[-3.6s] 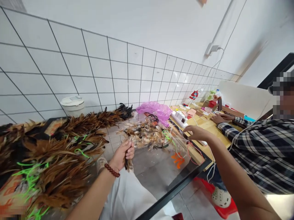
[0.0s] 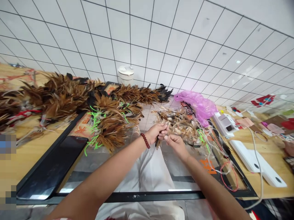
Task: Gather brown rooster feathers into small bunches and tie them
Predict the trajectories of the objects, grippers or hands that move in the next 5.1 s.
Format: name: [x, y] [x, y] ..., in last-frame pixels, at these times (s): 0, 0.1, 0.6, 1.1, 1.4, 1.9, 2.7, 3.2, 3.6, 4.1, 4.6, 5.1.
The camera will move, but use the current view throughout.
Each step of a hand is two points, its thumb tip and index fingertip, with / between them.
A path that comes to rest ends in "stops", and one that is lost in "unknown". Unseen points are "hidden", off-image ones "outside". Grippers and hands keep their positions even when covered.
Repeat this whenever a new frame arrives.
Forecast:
small bunch of brown feathers: [159, 138] [160, 139] [161, 139] [160, 139] [160, 141] [168, 135] [166, 141] [163, 142] [159, 148] stops
left hand: [169, 126]/[167, 130] [169, 126]/[167, 130] [171, 127]/[168, 131] [170, 127]/[168, 132] [171, 129]/[168, 134] [176, 130]/[171, 134] [174, 129]/[177, 129] unknown
right hand: [165, 137]/[169, 146] [165, 137]/[168, 146] [175, 127]/[174, 130] [170, 125]/[165, 126] [170, 128]/[168, 127] [179, 124]/[177, 127] [174, 129]/[171, 129] [171, 129]/[170, 131] [169, 130]/[168, 134] [171, 129]/[166, 127] [170, 130]/[169, 136] [170, 130]/[168, 135]

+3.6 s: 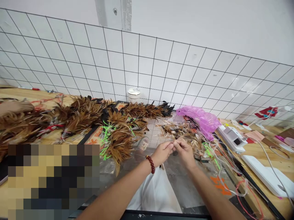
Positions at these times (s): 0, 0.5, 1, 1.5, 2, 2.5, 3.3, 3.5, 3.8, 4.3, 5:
small bunch of brown feathers: [164, 158] [165, 156] [166, 157] [166, 157] [166, 158] [162, 150] stops
thin white string: hidden [174, 137] [175, 140] [175, 140] [172, 139] [175, 135] [182, 132] [192, 136] [193, 140] [195, 145] [177, 134]
left hand: [176, 142]/[174, 148] [175, 141]/[171, 147] [177, 144]/[173, 148] [176, 144]/[171, 148] [175, 142]/[170, 147] [167, 135]/[164, 140] [166, 134]/[163, 139] [167, 135]/[164, 140] stops
right hand: [174, 140]/[173, 144] [175, 138]/[171, 136] [175, 139]/[174, 146] [174, 138]/[173, 145] [174, 136]/[173, 141] [188, 140]/[184, 140] [200, 136]/[195, 132] [226, 142]/[220, 140] [226, 150]/[228, 152] [236, 157]/[242, 160] [183, 134]/[182, 134]

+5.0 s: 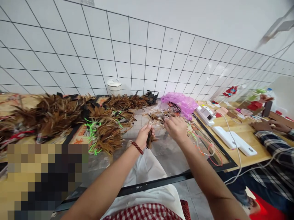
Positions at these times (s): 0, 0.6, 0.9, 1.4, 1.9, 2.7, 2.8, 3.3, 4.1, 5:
thin white string: [162, 122] [165, 128] [165, 127] [159, 125] [160, 126] [171, 127] [176, 128] [183, 127] [173, 128] [160, 131]
left hand: [153, 124]/[152, 128] [151, 126]/[150, 126] [151, 124]/[150, 125] [154, 124]/[154, 129] [159, 130]/[158, 135] [158, 128]/[156, 132] [158, 128]/[156, 132] [157, 128]/[156, 132] [157, 128]/[156, 133] [150, 124]/[150, 128]
right hand: [166, 120]/[165, 121] [152, 136]/[154, 139] [153, 133]/[156, 137] [159, 126]/[157, 123] [158, 127]/[156, 126] [183, 127]/[181, 126] [204, 132]/[200, 132] [220, 123]/[217, 122] [190, 130]/[189, 132] [162, 136]/[161, 137]

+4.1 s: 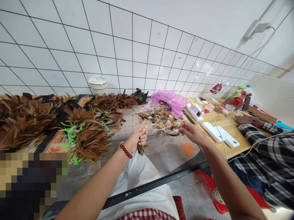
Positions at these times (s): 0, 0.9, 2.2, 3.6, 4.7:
thin white string: [163, 128] [150, 132] [148, 129] stops
left hand: [146, 130]/[145, 134] [139, 125]/[138, 129] [146, 129]/[145, 135] [148, 130]/[147, 136] [148, 129]/[150, 130]
right hand: [179, 129]/[179, 131] [153, 137]/[151, 138] [149, 131]/[149, 132] [148, 129]/[144, 126] [147, 129]/[148, 133]

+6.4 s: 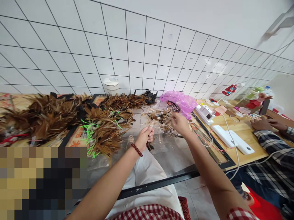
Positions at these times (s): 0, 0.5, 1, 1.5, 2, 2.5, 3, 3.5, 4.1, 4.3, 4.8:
thin white string: [164, 124] [161, 126] [168, 128] [165, 127] [169, 128] [180, 130] [168, 124] [162, 125] [163, 125] [164, 127] [163, 135]
left hand: [153, 127]/[152, 132] [152, 126]/[151, 131] [152, 125]/[153, 131] [153, 125]/[153, 130] [158, 131]/[156, 136] [157, 131]/[154, 135] [155, 129]/[153, 134] [151, 127]/[150, 130] stops
right hand: [171, 119]/[170, 118] [166, 119]/[166, 120] [152, 128]/[154, 135] [150, 129]/[152, 136] [155, 130]/[152, 129] [155, 127]/[155, 131] [165, 120]/[164, 122] [167, 113]/[168, 115] [173, 118]/[173, 115] [175, 119]/[172, 116] [168, 130]/[166, 132]

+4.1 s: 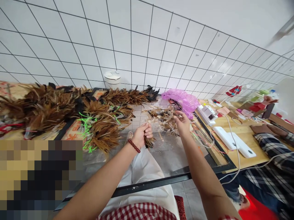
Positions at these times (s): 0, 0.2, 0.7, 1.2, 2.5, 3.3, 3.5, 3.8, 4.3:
thin white string: [164, 122] [165, 124] [164, 133] stops
right hand: [174, 116]/[175, 113] [176, 117]/[174, 114] [168, 128]/[166, 130] [171, 127]/[163, 125] [155, 112]/[158, 109] [160, 107]/[158, 107] [157, 108]/[157, 107] [158, 104]/[160, 106] [167, 105]/[166, 103]

